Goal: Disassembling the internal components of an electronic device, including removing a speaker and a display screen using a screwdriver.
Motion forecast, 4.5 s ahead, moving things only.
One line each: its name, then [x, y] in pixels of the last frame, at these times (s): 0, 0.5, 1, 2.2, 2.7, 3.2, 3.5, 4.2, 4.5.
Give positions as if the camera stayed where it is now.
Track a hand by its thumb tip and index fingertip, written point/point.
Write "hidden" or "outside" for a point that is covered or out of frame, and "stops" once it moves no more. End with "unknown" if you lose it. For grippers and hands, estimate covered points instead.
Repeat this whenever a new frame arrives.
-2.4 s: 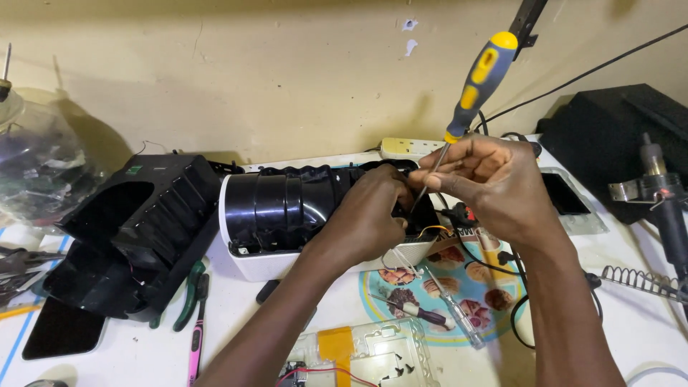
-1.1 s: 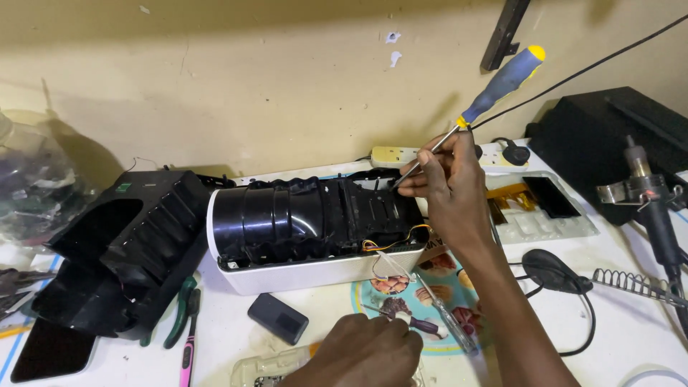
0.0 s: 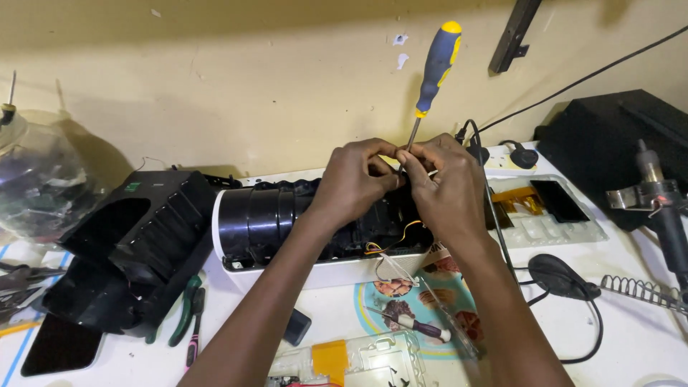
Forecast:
grey and yellow screwdriver: [423, 109] [403, 106] [395, 98] [416, 112] stops
left hand: [399, 181]/[399, 159] [401, 170]/[396, 179] [400, 174]/[393, 179] [395, 175]/[392, 180] [387, 197]/[383, 196] [385, 195]/[382, 194] [385, 193]/[381, 191] [388, 195]/[385, 187] [395, 195]/[385, 188]
right hand: [403, 153]/[403, 151] [406, 75]/[427, 54] [408, 17]/[391, 28] [377, 145]/[390, 136] [393, 143]/[392, 135] [394, 153]/[405, 141] [391, 150]/[392, 137] [387, 155]/[405, 143] [390, 153]/[403, 148]

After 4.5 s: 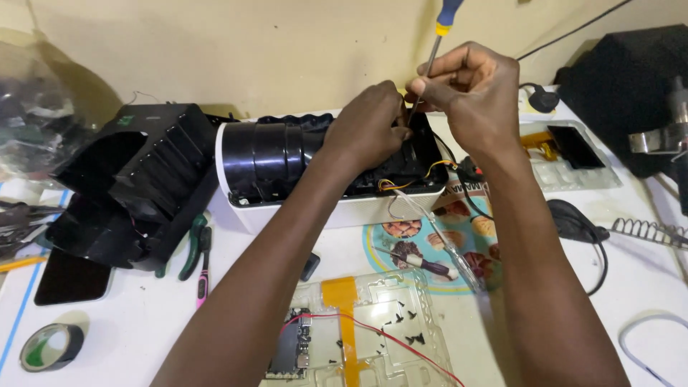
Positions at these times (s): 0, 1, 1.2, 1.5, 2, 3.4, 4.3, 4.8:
grey and yellow screwdriver: [443, 29] [435, 22] [433, 30] [461, 18] outside outside [462, 24] [413, 81]
left hand: [408, 134]/[398, 126] [399, 131]/[397, 124] [411, 131]/[402, 128] [405, 131]/[392, 138] [405, 107]/[402, 114] [405, 167]/[403, 169] [409, 149]/[402, 154] [306, 120]/[295, 98]
right hand: [410, 80]/[424, 75] [404, 83]/[408, 73] [400, 86]/[406, 74] [418, 79]/[422, 64] [439, 56]/[448, 46] outside [452, 64]/[466, 74] [416, 123]/[434, 117]

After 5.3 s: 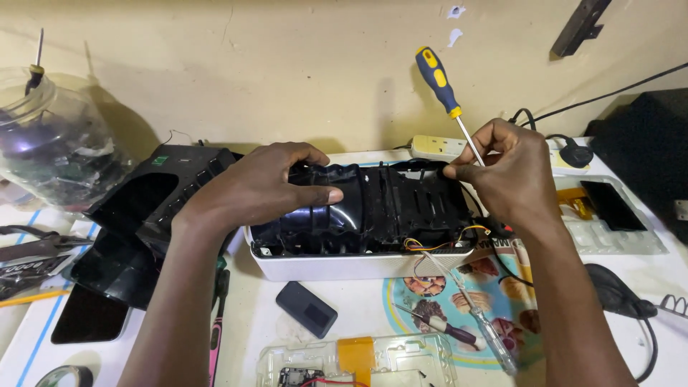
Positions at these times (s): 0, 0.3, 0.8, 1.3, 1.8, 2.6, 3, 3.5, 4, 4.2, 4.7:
grey and yellow screwdriver: [454, 110] [454, 109] [538, 92] [611, 76] [514, 144] [506, 190] [516, 168] [480, 165] [460, 170] [454, 160] [378, 80]
open white device housing with black internals: [362, 220] [360, 220] [364, 221] [363, 226] [362, 231] [405, 236] [406, 234] [405, 233] stops
left hand: [339, 192]/[325, 163] [334, 185]/[320, 163] [308, 200]/[291, 159] [291, 267]/[283, 179] [291, 294]/[278, 186] [322, 302]/[323, 216] [324, 302]/[325, 217] [324, 301]/[325, 215] [325, 299]/[324, 210] [325, 299]/[325, 205] [342, 287]/[332, 193]
right hand: [447, 172]/[466, 162] [447, 170]/[466, 160] [524, 80]/[513, 131] [558, 87]/[547, 104] [515, 130]/[481, 110] [474, 163]/[487, 167] [510, 142]/[537, 118] [448, 148]/[466, 139] [428, 145]/[440, 158] [424, 139]/[443, 144] [350, 84]/[381, 49]

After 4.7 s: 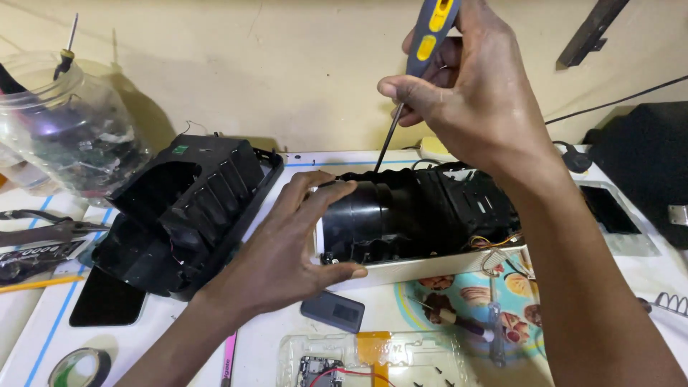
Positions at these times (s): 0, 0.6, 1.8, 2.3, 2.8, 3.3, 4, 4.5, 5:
grey and yellow screwdriver: [411, 77] [401, 75] [385, 65] [418, 52] [399, 55] [408, 59] [379, 74] [377, 74] [361, 75]
left hand: [363, 274]/[355, 185] [379, 146]/[388, 147] [386, 128]/[385, 141] [396, 133]/[385, 152] [394, 136]/[373, 156] [390, 134]/[384, 147] [381, 134]/[379, 145] [373, 139]/[378, 151] [373, 142]/[379, 150]
right hand: [383, 80]/[416, 49] [379, 78]/[388, 57] outside outside outside outside outside outside outside

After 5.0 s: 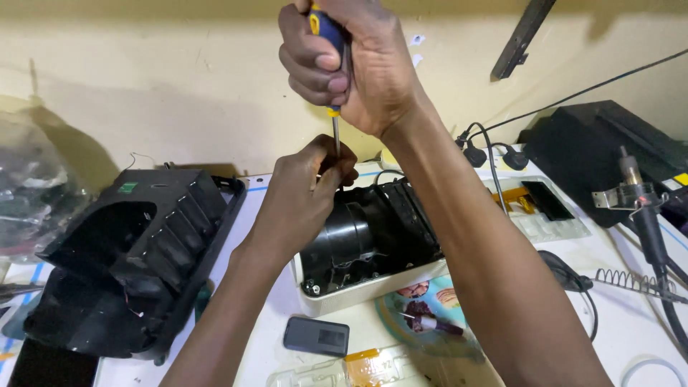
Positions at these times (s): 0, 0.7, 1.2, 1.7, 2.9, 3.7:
grey and yellow screwdriver: [333, 105] [356, 90] [351, 86] [358, 89] [353, 98] [353, 93]
left hand: [343, 163]/[349, 170] [346, 163]/[352, 171] [356, 162]/[337, 174] [352, 157]/[350, 172] [353, 176]/[338, 170] [357, 172]/[349, 175]
right hand: outside/[306, 19] outside/[358, 5] outside/[338, 6] outside/[336, 18] [346, 146]/[341, 145] [347, 143]/[342, 142]

